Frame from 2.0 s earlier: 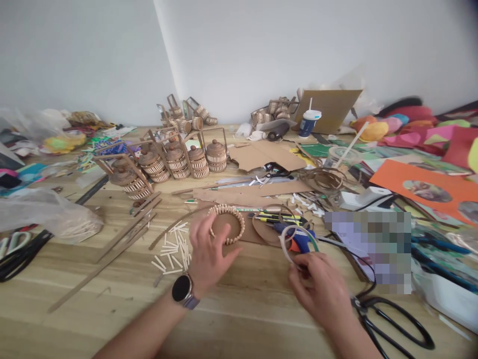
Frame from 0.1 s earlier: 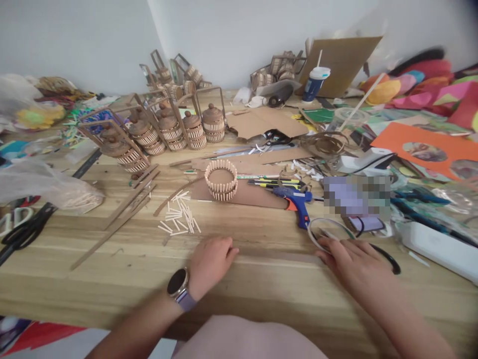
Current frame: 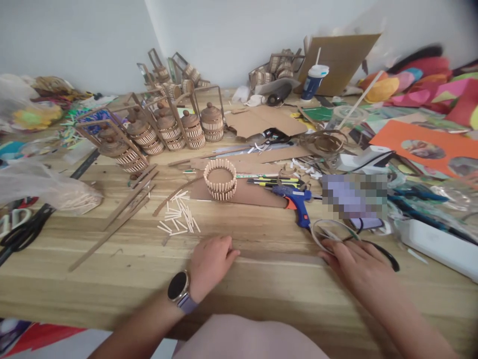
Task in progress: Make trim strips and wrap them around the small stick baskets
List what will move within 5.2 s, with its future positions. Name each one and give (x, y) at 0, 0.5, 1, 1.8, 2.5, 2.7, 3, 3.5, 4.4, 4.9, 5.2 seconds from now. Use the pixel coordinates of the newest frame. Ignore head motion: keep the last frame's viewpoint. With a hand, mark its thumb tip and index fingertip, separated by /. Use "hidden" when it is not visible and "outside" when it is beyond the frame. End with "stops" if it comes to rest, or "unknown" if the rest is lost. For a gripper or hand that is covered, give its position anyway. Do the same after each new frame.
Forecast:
thin roll of double-sided tape: (334, 238) (334, 240) (337, 239) (259, 240) (302, 224) (291, 243) (273, 274) (257, 265) stops
long brown paper trim strip: (279, 257) (269, 258) (274, 255) (246, 248) (260, 245) (260, 245) (299, 243) (228, 245) stops
left hand: (232, 250)/(229, 256) (210, 244)/(213, 246) (211, 253)/(221, 258) (235, 249)/(240, 239) (237, 262)/(238, 255) (234, 272)/(236, 264) (233, 276)/(237, 264) (231, 282)/(233, 271) (230, 283)/(227, 270) (224, 271)/(221, 263) (224, 272)/(222, 265)
right hand: (321, 251)/(323, 249) (319, 252)/(324, 250) (325, 251)/(332, 253) (258, 257)/(262, 266) (293, 238)/(288, 240) unknown

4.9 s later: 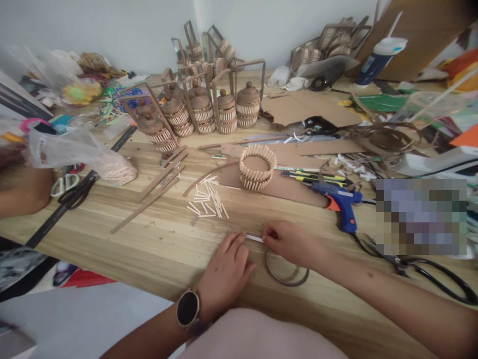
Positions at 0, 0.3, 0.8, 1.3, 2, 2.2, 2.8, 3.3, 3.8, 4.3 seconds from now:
thin roll of double-sided tape: (287, 264) (286, 264) (286, 264) (295, 265) (292, 266) (292, 267) (295, 278) (288, 278) (308, 279) (311, 287)
long brown paper trim strip: (254, 234) (254, 234) (255, 234) (264, 237) (265, 238) (263, 238) (338, 257) (340, 250) (354, 257) (357, 266)
left hand: (251, 261)/(248, 253) (251, 262)/(250, 255) (247, 254)/(252, 244) (247, 251)/(254, 237) (252, 253)/(260, 239) (251, 245)/(256, 239) (261, 251)/(261, 257) (267, 251)/(267, 257) (275, 253)/(274, 260) (281, 258)/(280, 263)
right hand: (268, 237)/(266, 245) (268, 237)/(267, 246) (268, 237)/(266, 245) (274, 239)/(279, 247) (271, 242)/(277, 248) (273, 244)/(276, 249) (275, 255)/(279, 263) (281, 260)/(282, 272) (292, 267)/(293, 276) (300, 279)/(295, 282)

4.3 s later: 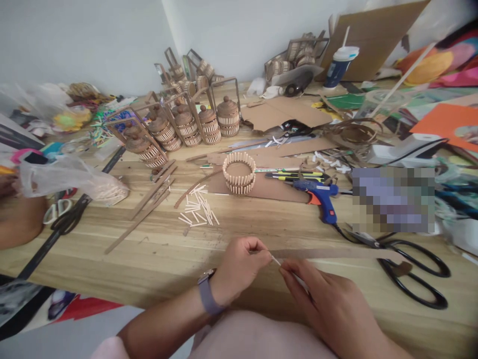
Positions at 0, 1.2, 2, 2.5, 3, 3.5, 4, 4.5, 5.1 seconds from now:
thin roll of double-sided tape: (297, 280) (293, 285) (295, 299) (322, 314) (390, 302) (302, 283) stops
long brown paper trim strip: (332, 253) (264, 254) (267, 232) (276, 230) (302, 253) (267, 250) stops
left hand: (267, 256)/(267, 261) (251, 268)/(254, 266) (252, 270)/(254, 281) (250, 228)/(252, 226) (251, 260)/(258, 248) (250, 273)/(257, 257) (251, 273)/(256, 260) (251, 268)/(258, 252) (252, 267)/(260, 250)
right hand: (286, 274)/(284, 278) (267, 261)/(276, 265) (268, 267)/(273, 273) (295, 269)/(302, 280) (334, 263)/(355, 284) (274, 254)/(282, 261) (276, 251)/(281, 259) stops

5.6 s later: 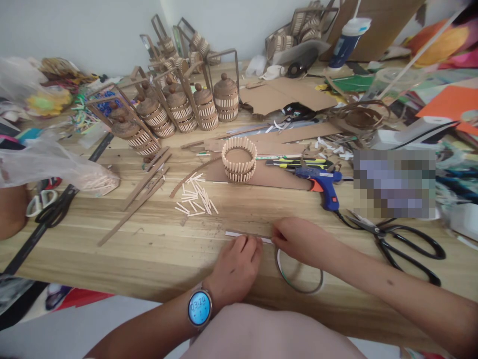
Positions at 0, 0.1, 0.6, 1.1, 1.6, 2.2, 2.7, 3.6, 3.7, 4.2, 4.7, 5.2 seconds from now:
thin roll of double-sided tape: (300, 267) (299, 267) (299, 266) (306, 263) (308, 258) (305, 256) (309, 261) (311, 259) (311, 259) (312, 259) (302, 260) (292, 261)
long brown paper trim strip: (267, 239) (266, 239) (266, 239) (294, 249) (302, 251) (304, 250) (306, 251) (303, 254) (264, 227) (268, 226) (269, 228) (272, 238)
left hand: (253, 256)/(261, 240) (253, 256)/(261, 241) (254, 252)/(260, 245) (255, 259)/(261, 247) (262, 261)/(272, 245) (265, 259)/(273, 244) (264, 262)/(274, 245) (260, 253)/(265, 246) (261, 245)/(261, 243) (245, 227)/(255, 227) (269, 251)/(268, 259) (269, 246)/(271, 256)
right hand: (279, 235)/(280, 245) (278, 234)/(279, 243) (279, 233)/(278, 241) (279, 240)/(286, 257) (282, 239)/(284, 252) stops

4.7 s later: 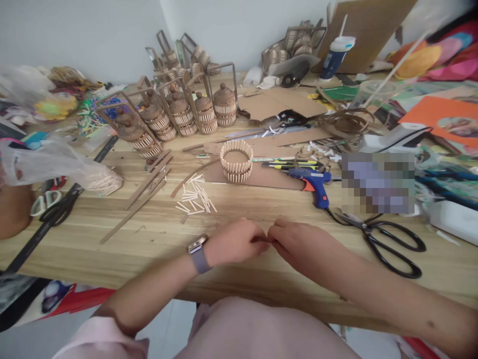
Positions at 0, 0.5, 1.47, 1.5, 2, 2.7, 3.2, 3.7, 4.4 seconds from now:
thin roll of double-sided tape: (295, 253) (286, 253) (348, 218) (351, 212) (340, 215) (303, 218) (293, 225) (327, 272) (318, 261)
long brown paper trim strip: (264, 223) (267, 233) (278, 210) (280, 211) (278, 237) (270, 233) (258, 215) (274, 214) (272, 237)
left hand: (265, 245)/(264, 253) (264, 240)/(266, 249) (254, 221)/(254, 230) (258, 226)/(258, 235) (241, 230)/(234, 244) (247, 235)/(251, 237) (277, 243)/(278, 249) (257, 223)/(263, 212) (265, 256)/(266, 239)
right hand: (285, 240)/(276, 248) (281, 238)/(269, 245) (342, 247)/(320, 229) (336, 244)/(316, 226) (317, 241)/(318, 250) (306, 234)/(295, 214) (299, 241)/(290, 240) (307, 254)/(311, 263) (296, 244)/(299, 250)

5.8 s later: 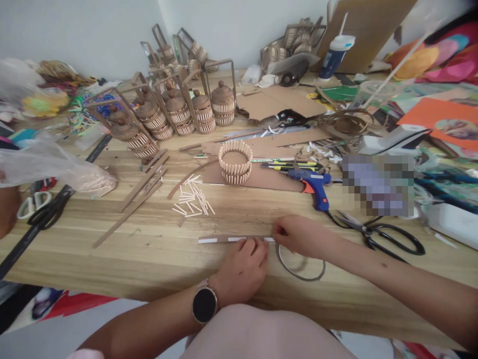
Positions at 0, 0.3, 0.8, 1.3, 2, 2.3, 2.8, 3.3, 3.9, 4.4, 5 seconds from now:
thin roll of double-sided tape: (301, 259) (301, 259) (300, 259) (299, 256) (290, 249) (290, 242) (290, 240) (291, 232) (327, 206) (339, 235) (314, 225)
long brown paper trim strip: (269, 238) (269, 238) (269, 239) (268, 239) (272, 238) (280, 214) (282, 209) (281, 208) (287, 238) (279, 247) (268, 238)
left hand: (260, 262)/(267, 244) (261, 260)/(268, 243) (262, 259)/(266, 248) (261, 256)/(265, 248) (271, 245)/(277, 254) (272, 243)/(270, 261) (272, 243)/(273, 247) (274, 239)/(273, 246) (272, 242)/(266, 259) (250, 239)/(242, 251) (256, 247)/(258, 250)
right hand: (281, 236)/(282, 246) (280, 236)/(282, 246) (281, 234)/(282, 246) (279, 234)/(277, 240) (286, 240)/(278, 248) (289, 242)/(280, 231) (288, 240)/(281, 236) (288, 240)/(289, 247) (311, 231)/(292, 224) (313, 249)/(317, 255) (313, 240)/(303, 222)

